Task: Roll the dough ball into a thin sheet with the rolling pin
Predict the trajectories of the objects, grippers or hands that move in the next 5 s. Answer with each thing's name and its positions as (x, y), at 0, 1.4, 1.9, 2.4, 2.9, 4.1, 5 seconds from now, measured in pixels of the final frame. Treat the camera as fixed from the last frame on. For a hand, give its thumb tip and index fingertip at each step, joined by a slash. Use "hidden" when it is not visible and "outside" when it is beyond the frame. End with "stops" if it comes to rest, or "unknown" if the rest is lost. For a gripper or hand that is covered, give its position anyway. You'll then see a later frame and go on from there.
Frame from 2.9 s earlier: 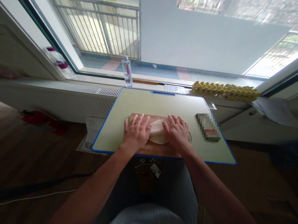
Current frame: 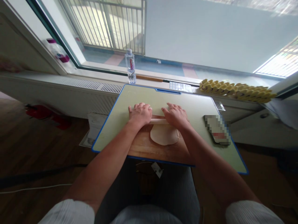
wooden rolling pin: (159, 121) (175, 125) (178, 121) (182, 121) (185, 122) (161, 138) (160, 137)
flattened white dough: (164, 134) (167, 135) (168, 131) (170, 126) (156, 135) (164, 141) (163, 140)
left hand: (150, 108)/(151, 109) (158, 140)/(157, 125) (164, 142)/(167, 142) (176, 133)/(175, 134) (141, 133)/(148, 133) (150, 130)/(151, 125) (147, 128)/(150, 121)
right hand: (164, 108)/(167, 103) (183, 137)/(183, 134) (183, 133)/(182, 132) (187, 133)/(186, 132) (190, 136)/(189, 135) (169, 141)/(169, 133) (172, 133)/(171, 125)

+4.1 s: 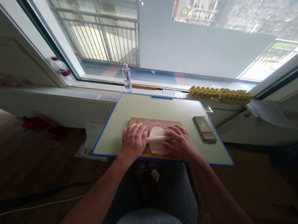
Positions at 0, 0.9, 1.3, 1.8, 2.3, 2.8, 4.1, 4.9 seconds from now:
wooden rolling pin: (156, 139) (155, 138) (156, 132) (156, 133) (156, 136) (158, 130) stops
left hand: (146, 132)/(147, 127) (143, 130)/(146, 124) (147, 122)/(149, 119) (148, 122)/(150, 117) (148, 129)/(150, 121) (152, 119)/(151, 114) (151, 118)/(151, 113) (151, 122)/(151, 117)
right hand: (164, 141)/(163, 134) (166, 133)/(165, 126) (164, 126)/(163, 117) (165, 126)/(166, 118) (164, 127)/(164, 120) (165, 117)/(167, 113) (165, 118)/(167, 112) (165, 123)/(167, 116)

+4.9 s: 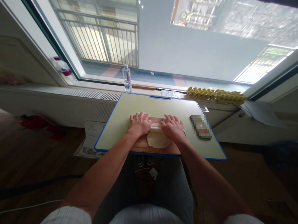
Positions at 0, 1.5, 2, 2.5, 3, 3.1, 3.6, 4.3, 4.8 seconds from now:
wooden rolling pin: (156, 128) (156, 125) (156, 133) (155, 124) (155, 127) (155, 127) (154, 125) (156, 133) (155, 134)
left hand: (150, 120)/(150, 116) (149, 113)/(149, 111) (151, 126)/(150, 120) (150, 113)/(149, 111) (151, 118)/(149, 116) (151, 119)/(150, 116) (151, 114)/(150, 112) (151, 128)/(149, 121) (150, 132)/(148, 124)
right hand: (163, 121)/(165, 115) (163, 114)/(165, 109) (162, 126)/(164, 120) (161, 114)/(164, 109) (160, 119)/(163, 113) (161, 119)/(163, 114) (160, 115)/(162, 110) (162, 130)/(167, 123) (163, 128)/(165, 122)

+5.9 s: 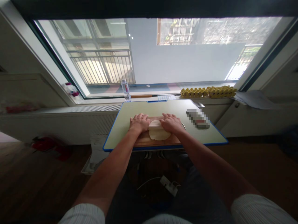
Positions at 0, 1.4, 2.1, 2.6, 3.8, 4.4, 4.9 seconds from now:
wooden rolling pin: (155, 128) (155, 123) (156, 124) (156, 123) (155, 121) (155, 119) (155, 118)
left hand: (149, 120)/(148, 116) (147, 113)/(146, 115) (151, 117)/(148, 118) (150, 115)/(147, 116) (148, 111)/(147, 111) (148, 108)/(147, 108) (148, 107)/(146, 107)
right hand: (162, 119)/(163, 114) (158, 113)/(164, 113) (158, 117)/(161, 115) (158, 115)/(162, 116) (157, 111)/(162, 112) (157, 109)/(162, 110) (157, 108)/(162, 109)

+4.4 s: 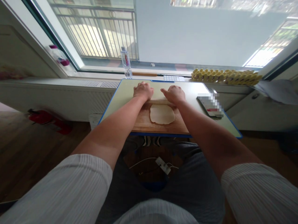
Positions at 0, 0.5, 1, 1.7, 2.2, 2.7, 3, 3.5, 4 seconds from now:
wooden rolling pin: (158, 102) (158, 101) (158, 100) (159, 103) (160, 109) (159, 104) (158, 104) (159, 117) (158, 111)
left hand: (152, 88)/(150, 87) (152, 86)/(149, 86) (152, 85)/(150, 85) (152, 92)/(150, 91) (153, 101)/(150, 99) (154, 93)/(150, 91) (154, 95)/(151, 93) (152, 114)/(148, 105) (154, 103)/(151, 98)

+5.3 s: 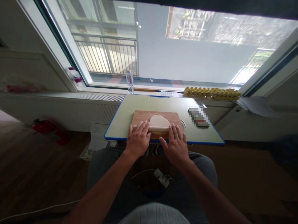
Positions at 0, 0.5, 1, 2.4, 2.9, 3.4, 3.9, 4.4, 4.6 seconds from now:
wooden rolling pin: (158, 129) (156, 120) (153, 114) (155, 115) (156, 121) (156, 124) (156, 120) (155, 117) (155, 117)
left hand: (150, 133)/(151, 123) (152, 116)/(151, 112) (151, 106)/(149, 107) (137, 113)/(139, 111) (150, 116)/(150, 114) (151, 120)/(151, 115) (149, 113)/(150, 112) (149, 111)/(148, 109) (149, 111)/(148, 108)
right hand: (161, 138)/(168, 126) (159, 115)/(163, 111) unknown

